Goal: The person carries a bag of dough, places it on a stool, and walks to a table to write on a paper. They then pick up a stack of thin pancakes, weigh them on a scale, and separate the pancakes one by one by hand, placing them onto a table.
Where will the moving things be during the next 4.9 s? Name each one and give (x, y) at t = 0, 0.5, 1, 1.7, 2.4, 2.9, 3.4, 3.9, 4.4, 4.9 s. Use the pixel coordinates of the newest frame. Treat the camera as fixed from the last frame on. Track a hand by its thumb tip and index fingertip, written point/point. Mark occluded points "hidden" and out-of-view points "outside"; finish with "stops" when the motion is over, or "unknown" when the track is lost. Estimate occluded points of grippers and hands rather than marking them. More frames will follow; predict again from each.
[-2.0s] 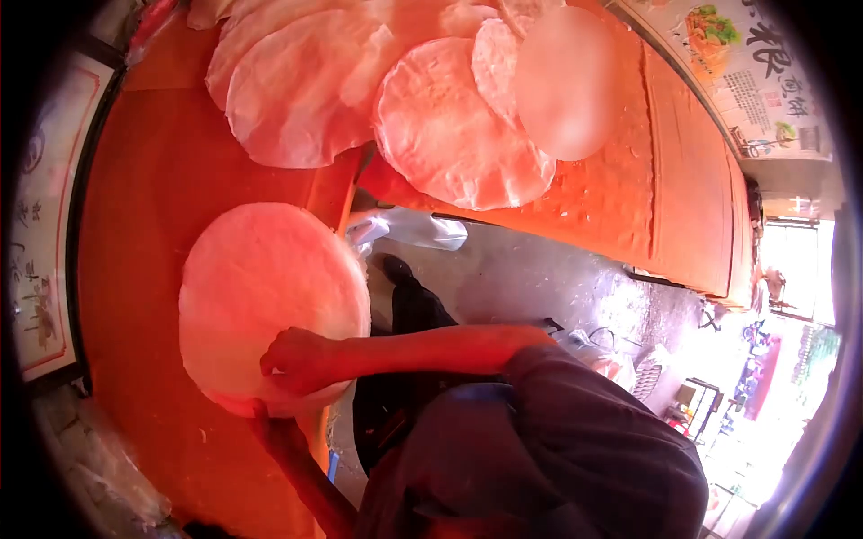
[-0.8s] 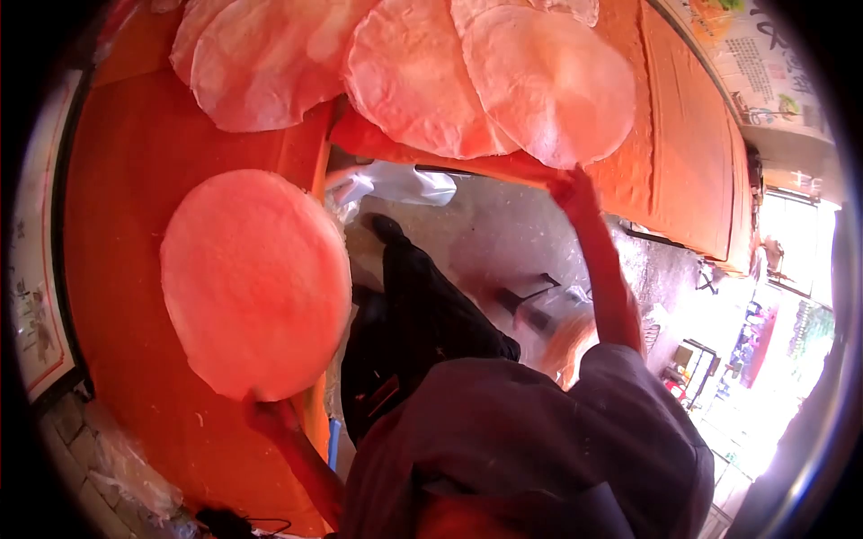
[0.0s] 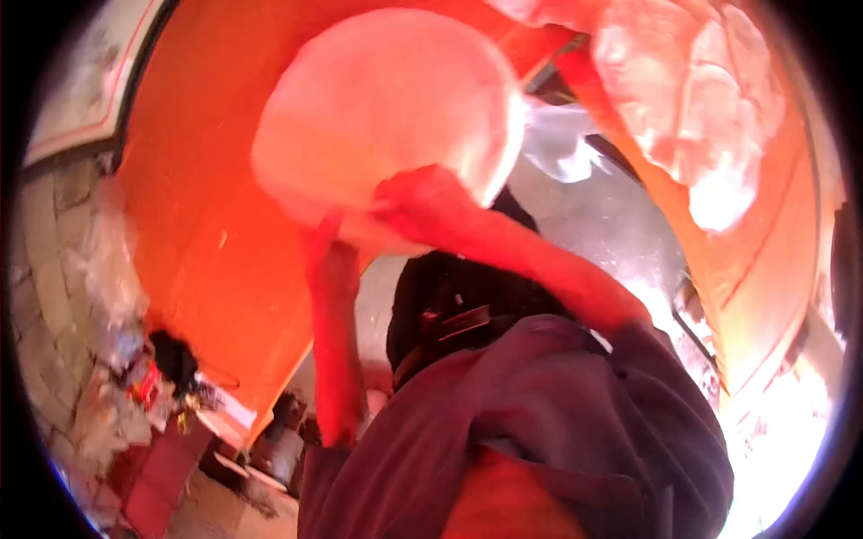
stack of thin pancakes: (388, 128) (389, 136) (385, 135) (380, 135) (390, 132) (375, 115) (373, 115) (371, 116) (362, 126) (365, 130)
thin round pancake: (388, 128) (629, 9) hidden hidden hidden hidden hidden hidden hidden hidden
thin round pancake: hidden (404, 137) (395, 158) (386, 163) (413, 149) (495, 202) outside outside stops
left hand: (324, 222)/(324, 191) (335, 222)/(334, 197) (336, 213)/(341, 196) (350, 199)/(353, 189) (324, 229)/(325, 202) (322, 220)/(331, 196) unknown
right hand: (380, 214)/(383, 201) outside/(715, 0) unknown

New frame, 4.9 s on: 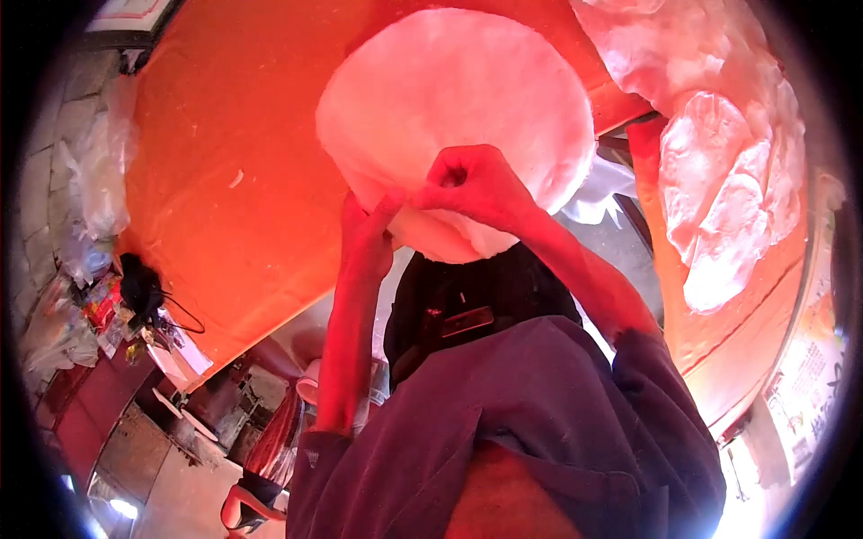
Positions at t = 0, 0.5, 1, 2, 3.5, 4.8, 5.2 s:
stack of thin pancakes: (454, 132) (459, 130) (379, 152) (360, 156) (384, 147) (362, 144) (367, 144)
thin round pancake: (454, 132) (458, 130) (654, 109) (649, 82) stops
thin round pancake: hidden hidden (378, 153) (366, 153) outside outside outside
thin round pancake: hidden hidden hidden hidden (383, 144) (349, 145) (357, 132)
left hand: (395, 189)/(391, 168) (387, 200)/(378, 173) (269, 217)/(277, 190) (305, 212)/(314, 190) (307, 236)/(312, 206) (311, 203)/(303, 180) (309, 227)/(304, 202)
right hand: (428, 194)/(445, 192) (427, 190)/(436, 185) (763, 98)/(755, 90) (359, 204)/(370, 197) unknown

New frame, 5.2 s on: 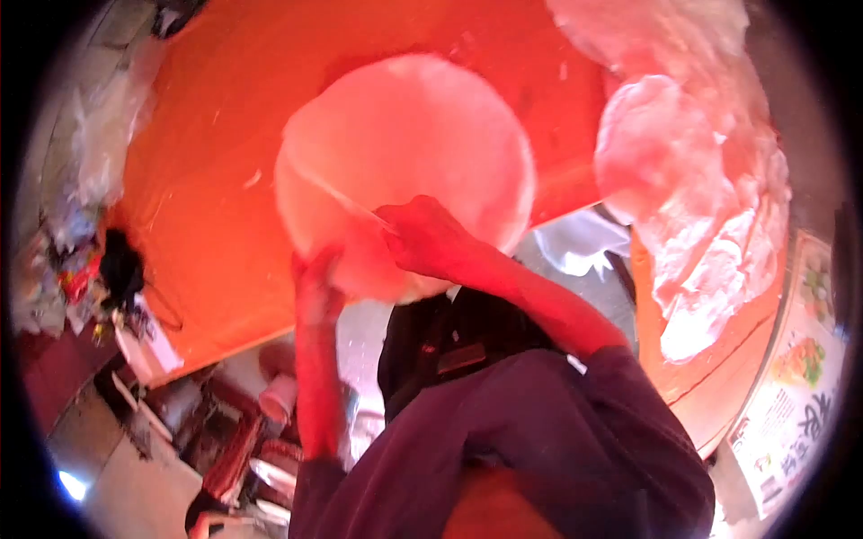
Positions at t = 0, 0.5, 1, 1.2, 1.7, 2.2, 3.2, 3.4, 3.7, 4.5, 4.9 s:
stack of thin pancakes: (405, 175) (404, 185) (400, 181) (404, 175) (390, 188) (402, 223) (396, 216) (396, 215) (396, 210) (404, 184) (406, 186)
thin round pancake: (409, 164) (694, 39) outside outside hidden hidden hidden hidden hidden hidden hidden
thin round pancake: hidden (403, 186) (399, 183) (403, 178) (394, 186) (424, 144) (379, 175) (378, 164) (381, 166) (577, 29) (577, 54)
left hand: (335, 247)/(330, 220) (316, 254)/(328, 227) (287, 262)/(308, 230) (322, 243)/(323, 210) (307, 240)/(322, 209) (305, 252)/(314, 228) (339, 239)/(320, 215) (354, 235)/(322, 209) (355, 242)/(331, 217) (323, 265)/(325, 238) (329, 273)/(333, 244)
right hand: (393, 222)/(398, 214) (729, 11)/outside outside (499, 95)/(485, 82) (425, 267)/(408, 230) (533, 97)/(519, 88) (440, 242)/(445, 211) (350, 227)/(374, 187) (314, 224)/(323, 211) (687, 64)/(679, 62) (595, 86)/(624, 66)

